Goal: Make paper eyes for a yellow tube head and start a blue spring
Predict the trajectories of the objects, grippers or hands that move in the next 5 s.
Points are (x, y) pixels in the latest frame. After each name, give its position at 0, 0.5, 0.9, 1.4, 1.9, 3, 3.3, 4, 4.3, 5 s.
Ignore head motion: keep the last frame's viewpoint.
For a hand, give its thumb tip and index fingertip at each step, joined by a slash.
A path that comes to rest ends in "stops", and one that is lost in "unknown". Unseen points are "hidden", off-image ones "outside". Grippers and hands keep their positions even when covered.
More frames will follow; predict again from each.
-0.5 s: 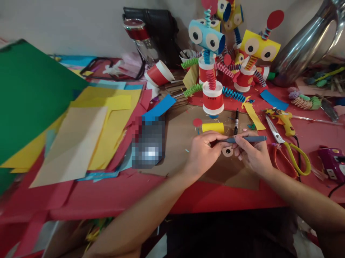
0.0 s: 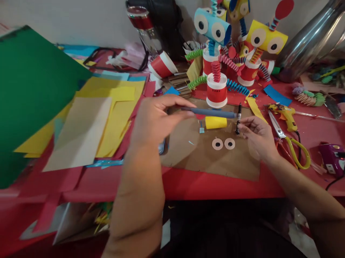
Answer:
blue-grey marker pen: (211, 113) (195, 113) (195, 113) hidden hidden (193, 117) stops
clear marker cap: (188, 109) hidden hidden hidden hidden (184, 128) stops
yellow paper tube: (216, 123) (216, 123) (216, 123) (216, 122) (218, 122) (230, 122) (229, 122) (219, 119) (220, 121) (227, 125)
round paper eye: (230, 143) (230, 143) (230, 143) (230, 143) (230, 143) (230, 143) (230, 143) (230, 143) (230, 143) (235, 131)
left hand: (194, 112)/(195, 108) (184, 119)/(182, 122) (189, 118)/(187, 122) (206, 122)/(206, 113) (214, 123)/(211, 111) (229, 127)/(223, 114) (223, 119)/(220, 109) (219, 120)/(218, 112) (222, 122)/(220, 115) (234, 130)/(227, 123)
right hand: (237, 126)/(238, 123) (241, 132)/(234, 131) (239, 135)/(231, 133) (237, 140)/(229, 137) (232, 144)/(229, 138) (236, 129)/(236, 131) (237, 130)/(236, 132) (231, 143)/(230, 142) (230, 143)/(232, 142) (235, 130)/(235, 129)

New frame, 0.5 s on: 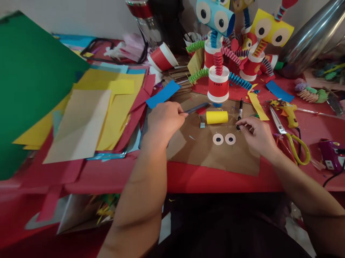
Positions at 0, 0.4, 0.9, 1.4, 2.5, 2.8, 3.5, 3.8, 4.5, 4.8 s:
yellow paper tube: (217, 117) (217, 117) (217, 118) (219, 117) (232, 117) (231, 117) (221, 114) (222, 116) (229, 121) (229, 120)
round paper eye: (230, 139) (230, 139) (230, 139) (230, 139) (230, 139) (230, 139) (230, 139) (231, 139) (236, 127) (235, 127)
left hand: (185, 114)/(183, 117) (190, 113)/(188, 118) (207, 118)/(207, 108) (215, 119)/(213, 107) (230, 122)/(225, 109) (224, 114)/(222, 105) (220, 115)/(220, 107) (224, 117)/(222, 111) (235, 126)/(228, 119) (234, 125)/(226, 117)
right hand: (243, 128)/(235, 127) (240, 131)/(232, 129) (238, 136)/(230, 133) (233, 140)/(230, 134) (237, 125)/(237, 127) (238, 126)/(238, 128) (232, 139)/(231, 139) (231, 139)/(233, 138) (237, 126)/(236, 125) (236, 124)/(237, 122)

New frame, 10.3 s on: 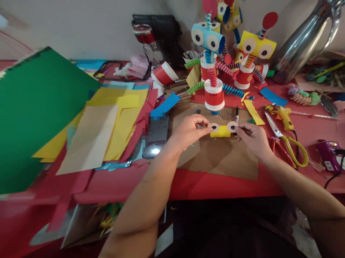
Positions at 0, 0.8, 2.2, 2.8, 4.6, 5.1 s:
yellow paper tube: (220, 132) (223, 144) stops
round paper eye: (214, 128) (223, 131) hidden hidden hidden hidden
round paper eye: (232, 127) (229, 130) (227, 132) (228, 130) (220, 162) (226, 170)
scissors with red and yellow handles: (281, 138) (281, 138) (281, 138) (281, 138) (299, 142) (258, 229)
left hand: (213, 129)/(211, 129) (228, 135)/(225, 130) (229, 135)/(227, 130) (231, 134)/(226, 129) (226, 163)/(219, 161) (232, 171)/(225, 171)
right hand: (234, 128)/(231, 132) (229, 130)/(226, 135) (229, 132)/(230, 136) (230, 131)/(231, 135) (291, 156)/(296, 136) outside/(244, 205)

